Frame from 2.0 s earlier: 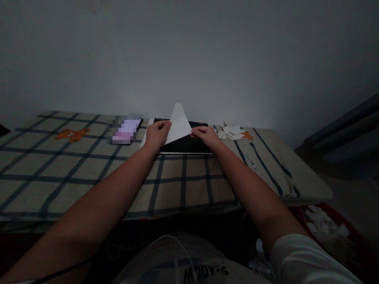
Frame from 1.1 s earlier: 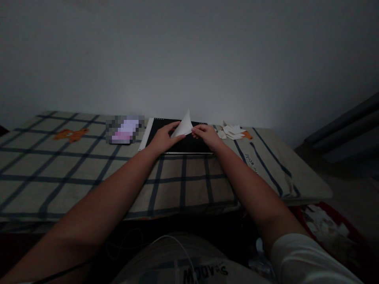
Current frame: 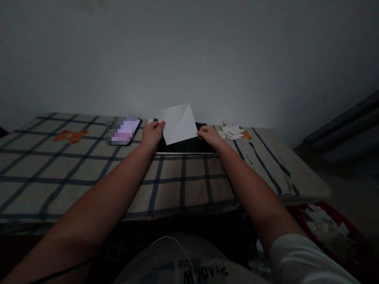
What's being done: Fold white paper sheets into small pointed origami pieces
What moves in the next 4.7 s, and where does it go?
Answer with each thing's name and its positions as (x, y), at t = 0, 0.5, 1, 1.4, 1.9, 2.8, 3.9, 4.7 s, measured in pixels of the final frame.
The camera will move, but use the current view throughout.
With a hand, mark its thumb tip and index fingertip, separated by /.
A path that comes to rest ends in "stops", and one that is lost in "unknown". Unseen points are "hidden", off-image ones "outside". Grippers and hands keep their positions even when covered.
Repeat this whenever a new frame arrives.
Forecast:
white paper sheet: (178, 124) (179, 127) (178, 129) (179, 127) (183, 130) (180, 136) (185, 142) (183, 144)
left hand: (165, 122)/(165, 128) (167, 124)/(165, 129) (170, 126)/(169, 124) (171, 125)/(171, 126) (182, 133)/(180, 132) (177, 129)/(175, 128) (184, 137)/(182, 138) (183, 134)/(177, 136)
right hand: (197, 134)/(199, 137) (195, 136)/(193, 128) (185, 143)/(181, 139) (188, 134)/(186, 139) (189, 132)/(186, 133) (184, 140)/(185, 140) (188, 129)/(191, 135) (187, 132)/(190, 138)

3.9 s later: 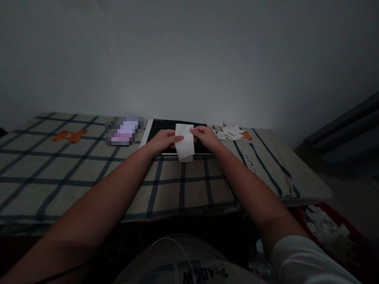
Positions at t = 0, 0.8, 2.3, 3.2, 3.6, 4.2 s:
white paper sheet: (185, 142) (183, 145) (188, 139) (183, 133) stops
left hand: (184, 138)/(182, 138) (183, 134)/(177, 137) (184, 135)/(180, 138) (178, 129)/(176, 133) (178, 129)/(177, 134) (181, 132)/(176, 136)

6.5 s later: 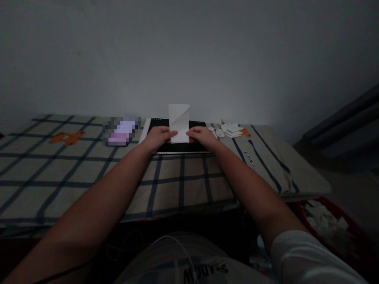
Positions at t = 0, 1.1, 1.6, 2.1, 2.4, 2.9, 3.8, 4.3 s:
white paper sheet: (179, 124) (186, 119) (182, 127) (182, 133) (183, 138) (183, 141) stops
right hand: (185, 134)/(186, 136) (189, 127)/(192, 131) (186, 132)/(188, 135) stops

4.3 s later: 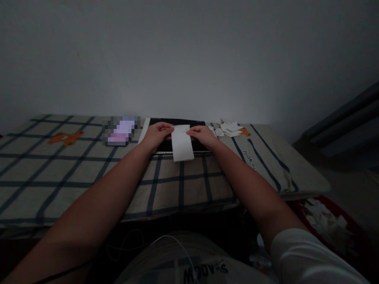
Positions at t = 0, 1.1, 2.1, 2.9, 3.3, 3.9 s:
left hand: (175, 128)/(172, 128) (177, 132)/(175, 129) (181, 144)/(182, 139) (181, 145)/(181, 135) (182, 147)/(181, 134) (183, 147)/(177, 131)
right hand: (185, 133)/(186, 135) (187, 131)/(187, 132) (191, 131)/(190, 133) (183, 140)/(181, 140) (181, 143)/(176, 144) (181, 140)/(176, 140)

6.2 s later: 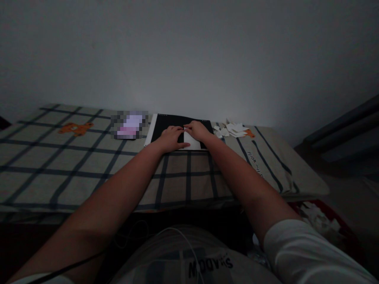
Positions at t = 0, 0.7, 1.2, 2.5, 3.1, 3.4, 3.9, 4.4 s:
white paper sheet: (192, 139) (191, 138) (191, 138) (191, 138) (191, 138) (191, 137) (185, 134) (185, 134)
left hand: (188, 145)/(185, 131) (188, 145)/(185, 131) (183, 138)/(184, 134) (185, 142)/(185, 137) (188, 147)/(187, 134) (188, 144)/(187, 133) (185, 140)/(182, 129) (185, 139)/(181, 127)
right hand: (185, 129)/(183, 127) (185, 138)/(184, 132) (185, 143)/(183, 134) (185, 146)/(183, 138) (190, 140)/(189, 132) (190, 138)/(188, 132) (189, 140)/(187, 137) (189, 140)/(186, 137)

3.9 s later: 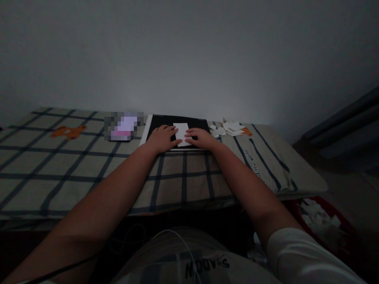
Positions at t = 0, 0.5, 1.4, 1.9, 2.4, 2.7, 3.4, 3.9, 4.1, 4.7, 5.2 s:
left hand: (182, 140)/(179, 130) (182, 139)/(178, 128) (179, 140)/(176, 129) (175, 136)/(176, 130) (177, 138)/(176, 131) (178, 139)/(178, 135) (181, 139)/(181, 139) (181, 138)/(181, 140) (180, 137)/(178, 139) (171, 135)/(171, 138) (167, 134)/(164, 138)
right hand: (186, 141)/(183, 138) (185, 141)/(183, 138) (183, 140)/(181, 137) (178, 149)/(180, 137) (190, 142)/(188, 140) (189, 141)/(188, 138) (193, 136)/(190, 137) (187, 138)/(186, 139) (190, 137)/(189, 138) (194, 136)/(192, 137) (194, 136)/(193, 137)

